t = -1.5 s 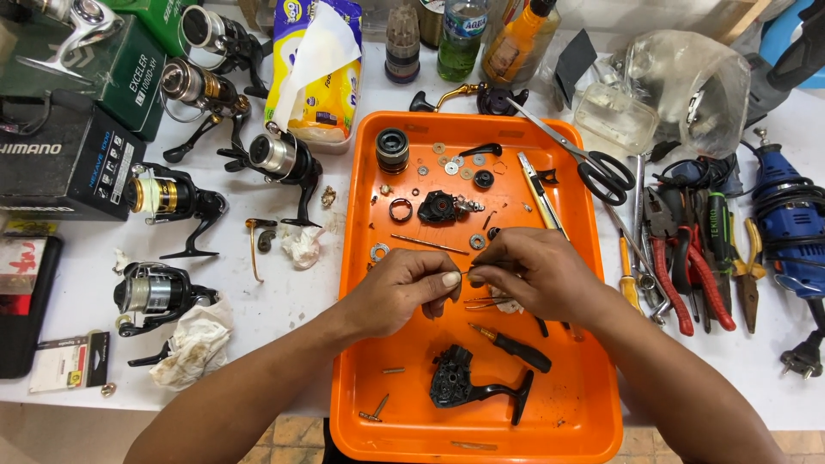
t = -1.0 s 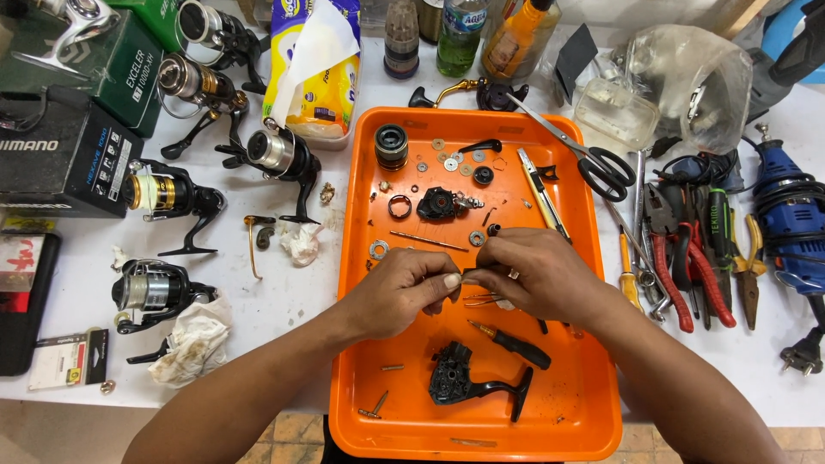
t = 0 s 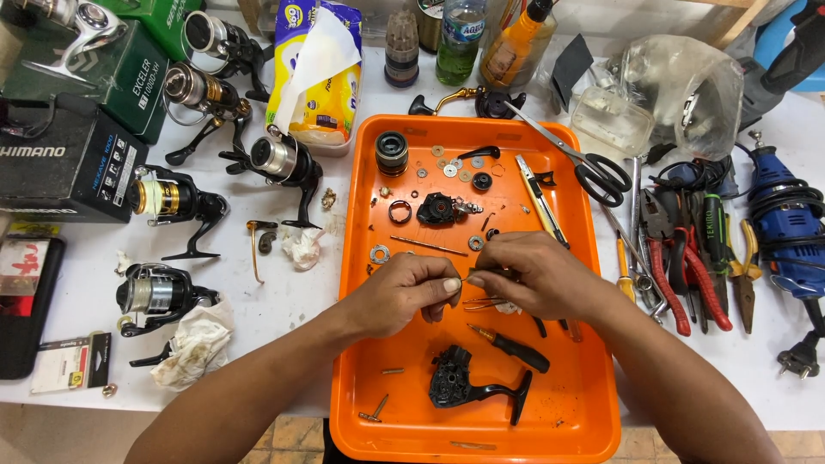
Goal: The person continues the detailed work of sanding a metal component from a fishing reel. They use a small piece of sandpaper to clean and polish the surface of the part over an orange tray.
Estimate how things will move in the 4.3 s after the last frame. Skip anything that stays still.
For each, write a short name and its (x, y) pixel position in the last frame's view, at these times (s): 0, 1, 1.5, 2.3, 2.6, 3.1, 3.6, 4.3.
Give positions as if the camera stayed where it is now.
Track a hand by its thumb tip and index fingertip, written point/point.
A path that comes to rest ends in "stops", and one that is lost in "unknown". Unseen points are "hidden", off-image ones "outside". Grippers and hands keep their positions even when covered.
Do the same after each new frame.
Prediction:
small piece of sandpaper: (473, 276) (479, 275) (470, 282) (478, 279) (492, 256) (475, 271) (492, 258) (469, 284)
right hand: (473, 275)/(472, 281) (479, 275)/(475, 278) (471, 278)/(477, 285) (477, 277)/(464, 292) (496, 246)/(485, 263) (475, 272)/(467, 276) (504, 269)/(481, 261) (469, 283)/(470, 282)

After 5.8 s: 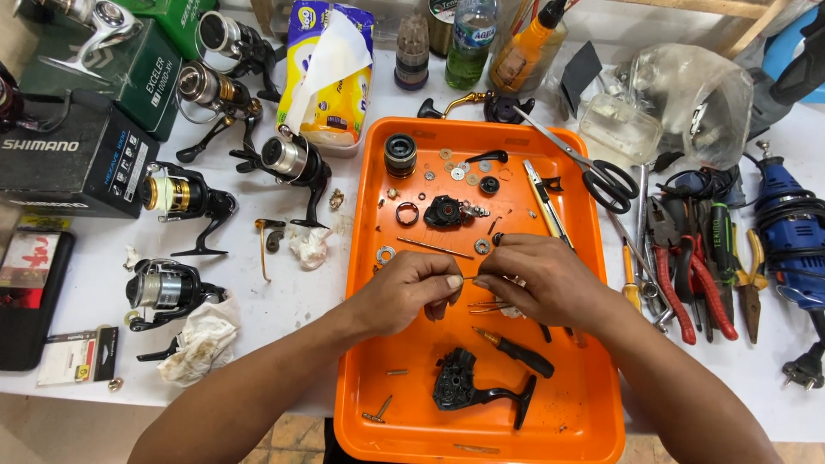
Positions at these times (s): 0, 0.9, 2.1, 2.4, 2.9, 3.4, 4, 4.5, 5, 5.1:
thin bent metal wire part: (468, 278) (465, 274) (475, 270) (470, 277) (470, 285) (470, 298) (469, 301) (471, 309) stops
small piece of sandpaper: (478, 277) (472, 273) (493, 252) (477, 273) (487, 278) (481, 300) (469, 308) (471, 315) (474, 322) (466, 329)
left hand: (457, 281)/(456, 303) (459, 276)/(463, 297) (460, 278)/(459, 284) (463, 284)/(466, 288) (456, 278)/(455, 289) (464, 291)/(471, 301) (466, 294)/(472, 304) (466, 299)/(474, 310) (472, 306)/(477, 317) (471, 305)/(476, 316)
right hand: (480, 275)/(482, 279) (477, 273)/(471, 253) (504, 247)/(483, 247) (481, 271)/(472, 267) (497, 262)/(482, 266) (489, 295)/(483, 295) (470, 311)/(474, 306) (471, 315)/(474, 313) (470, 327)/(480, 324) (465, 332)/(478, 326)

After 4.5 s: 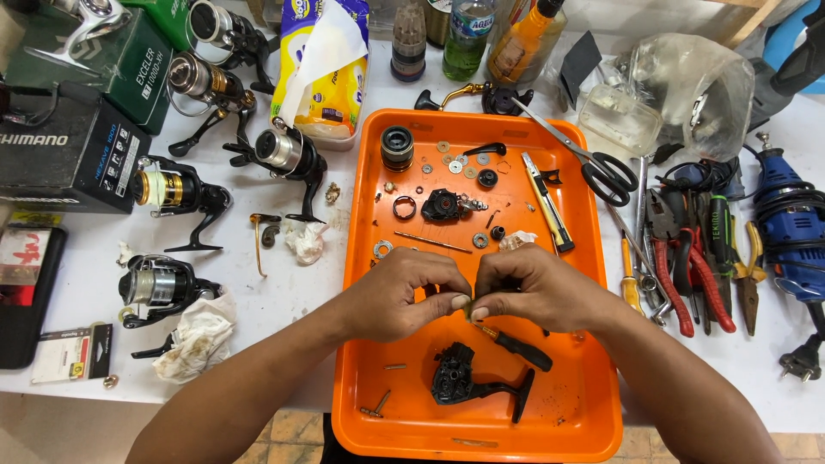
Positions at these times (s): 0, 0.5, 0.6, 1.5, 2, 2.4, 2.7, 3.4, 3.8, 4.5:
right hand: (470, 309)/(472, 307) (469, 321)/(478, 318) (464, 326)/(477, 321) (464, 320)/(478, 314) (463, 320)/(480, 312) (461, 322)/(483, 313) (457, 325)/(479, 315) (464, 318)/(487, 310) (459, 328)/(480, 318) (462, 322)/(479, 309)

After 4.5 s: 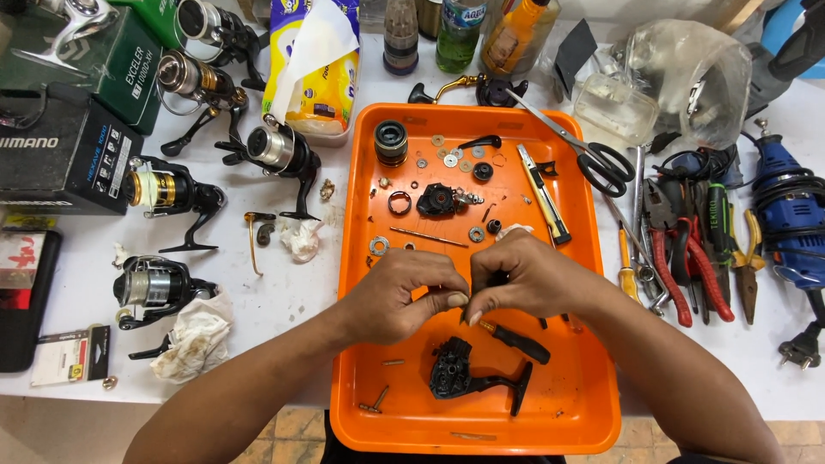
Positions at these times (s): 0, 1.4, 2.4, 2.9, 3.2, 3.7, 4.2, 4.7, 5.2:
thin bent metal wire part: (467, 303) (470, 305) (464, 282) (470, 301) (466, 302) (466, 300) (466, 299) (457, 289) (464, 301)
small piece of sandpaper: (465, 313) (463, 322) (488, 259) (463, 316) (461, 318) (461, 314) (459, 313) (481, 278) (460, 316)
left hand: (467, 290)/(472, 304) (467, 299)/(481, 305) (456, 268)/(460, 284) (465, 295)/(466, 307) (463, 300)/(469, 309) (464, 296)/(469, 302) (462, 296)/(470, 301) (450, 275)/(456, 290) (457, 295)/(469, 306)
right hand: (462, 318)/(479, 304) (458, 326)/(495, 315) (489, 258)/(492, 272) (462, 314)/(487, 308) (462, 315)/(491, 304) (459, 313)/(493, 303) (458, 315)/(484, 304) (479, 282)/(487, 286) (458, 322)/(483, 312)

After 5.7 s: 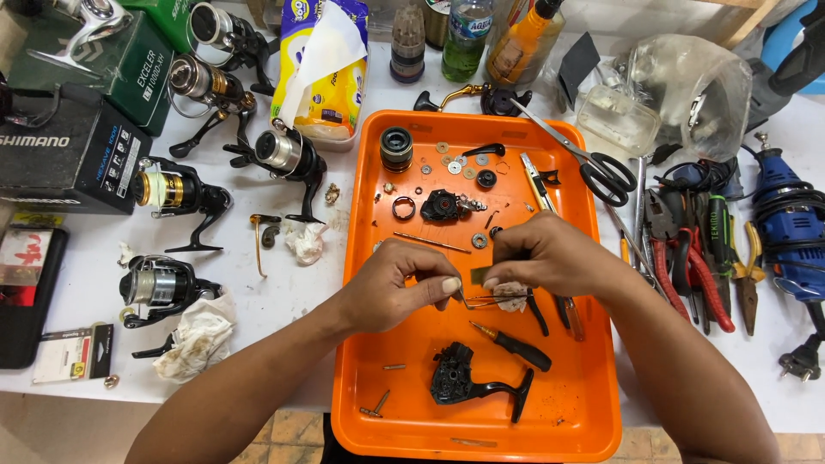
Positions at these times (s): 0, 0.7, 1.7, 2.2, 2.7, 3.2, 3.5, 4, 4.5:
thin bent metal wire part: (463, 295) (465, 261) (456, 247) (462, 256) (461, 265) (471, 264) (461, 260) (464, 291) (463, 287)
small piece of sandpaper: (480, 276) (476, 264) (483, 235) (486, 222) (468, 251) (478, 252) (484, 238) (470, 279) (467, 278)
left hand: (457, 280)/(462, 296) (452, 257)/(461, 265) (454, 264)/(462, 276) (454, 274)/(459, 288) (454, 277)/(457, 289) (462, 276)/(473, 278) (458, 272)/(464, 274) (461, 295)/(467, 294) (459, 290)/(456, 295)
right hand: (483, 279)/(493, 278) (481, 265)/(475, 261) (487, 235)/(485, 232) (485, 230)/(493, 228) (470, 260)/(470, 256) (484, 252)/(470, 249) (494, 238)/(484, 231) (470, 283)/(468, 273) (470, 277)/(464, 270)

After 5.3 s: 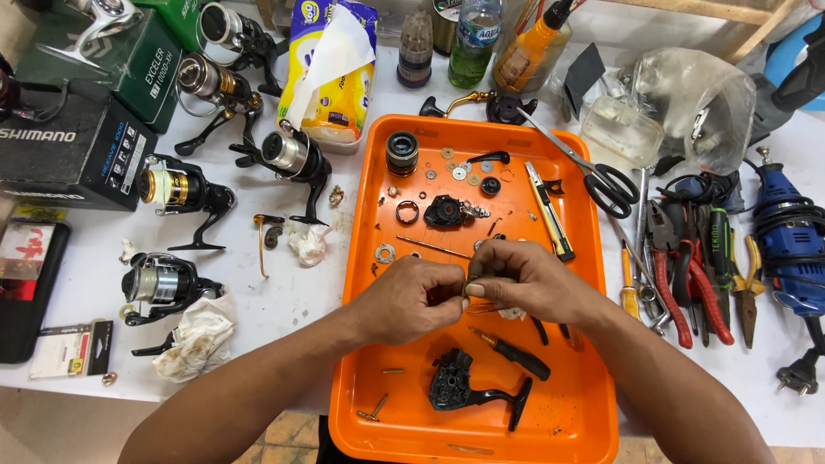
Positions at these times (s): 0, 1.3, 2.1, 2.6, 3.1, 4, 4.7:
left hand: (459, 300)/(464, 308) (457, 310)/(467, 319) (455, 311)/(455, 323) (456, 283)/(460, 293) (459, 277)/(459, 297) (465, 277)/(464, 299) (463, 273)/(463, 292)
right hand: (468, 287)/(468, 283) (472, 293)/(480, 305) (486, 277)/(477, 287) (480, 286)/(473, 300) (475, 285)/(476, 297) (474, 286)/(486, 304) (476, 283)/(482, 300)

